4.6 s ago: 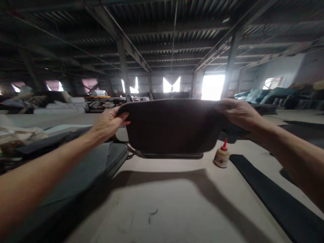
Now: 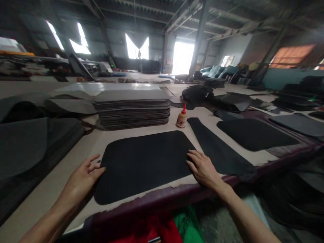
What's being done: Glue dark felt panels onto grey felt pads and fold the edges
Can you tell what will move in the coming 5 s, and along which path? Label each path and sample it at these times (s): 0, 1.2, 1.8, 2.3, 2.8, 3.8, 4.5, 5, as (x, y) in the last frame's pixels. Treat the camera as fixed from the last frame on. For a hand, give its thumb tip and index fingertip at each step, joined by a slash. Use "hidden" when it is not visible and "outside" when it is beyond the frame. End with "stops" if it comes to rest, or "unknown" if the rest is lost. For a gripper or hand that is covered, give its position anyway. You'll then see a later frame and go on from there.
glue bottle with red nozzle: (182, 119) (182, 119) (182, 119) (175, 123) (166, 128) (109, 168) (111, 145) (118, 133)
left hand: (107, 166)/(100, 155) (148, 190)/(145, 175) (142, 190)/(144, 176) (140, 186)/(142, 174) (146, 189)/(145, 173) stops
right hand: (188, 161)/(186, 155) (148, 162)/(145, 159) (160, 134)/(161, 127) unknown

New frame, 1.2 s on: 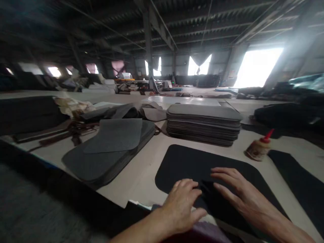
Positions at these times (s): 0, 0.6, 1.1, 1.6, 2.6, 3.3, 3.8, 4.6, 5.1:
glue bottle with red nozzle: (258, 149) (258, 149) (249, 151) (238, 152) (180, 169) (181, 150) (184, 140) (262, 155) (304, 181)
left hand: (207, 214)/(204, 193) (197, 208)/(201, 193) (195, 202)/(199, 190) (204, 210)/(204, 192) (207, 209)/(204, 194) (207, 212)/(204, 193) (206, 212)/(204, 194) (201, 205)/(202, 192) (202, 204)/(202, 192)
right hand: (216, 184)/(209, 178) (227, 156)/(228, 148) unknown

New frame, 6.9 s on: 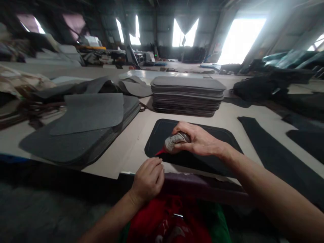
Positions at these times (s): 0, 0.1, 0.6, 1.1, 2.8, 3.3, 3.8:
glue bottle with red nozzle: (176, 142) (173, 141) (170, 126) (178, 117) (237, 112) stops
long dark felt strip: (273, 155) (273, 155) (273, 155) (273, 155) (296, 159) (290, 154) (241, 125)
right hand: (177, 146)/(175, 138) (174, 146)/(172, 137) (170, 129)/(170, 122) (177, 119)/(179, 113) (240, 127)/(247, 125) (264, 130)/(266, 132) (249, 157)/(233, 144)

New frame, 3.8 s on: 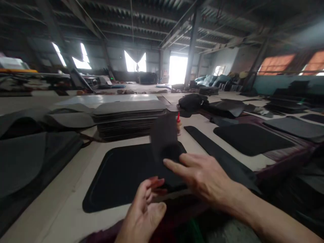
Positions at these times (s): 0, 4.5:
long dark felt strip: (167, 145) (137, 191)
right hand: (181, 172)/(169, 163) (191, 169)/(196, 168)

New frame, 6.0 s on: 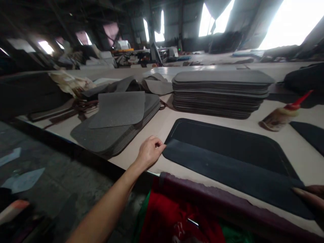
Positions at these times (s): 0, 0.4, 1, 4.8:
long dark felt strip: (223, 174) (224, 173) (224, 170) (215, 173)
left hand: (164, 145)/(162, 149) (163, 146)/(161, 149) (174, 145)/(174, 142) (165, 156)/(167, 147)

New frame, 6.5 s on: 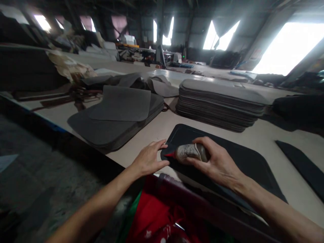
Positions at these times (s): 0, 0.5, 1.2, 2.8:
glue bottle with red nozzle: (190, 153) (187, 151) (191, 149) outside
right hand: (190, 157)/(193, 146) (184, 155)/(188, 147) (188, 153)/(191, 144) outside

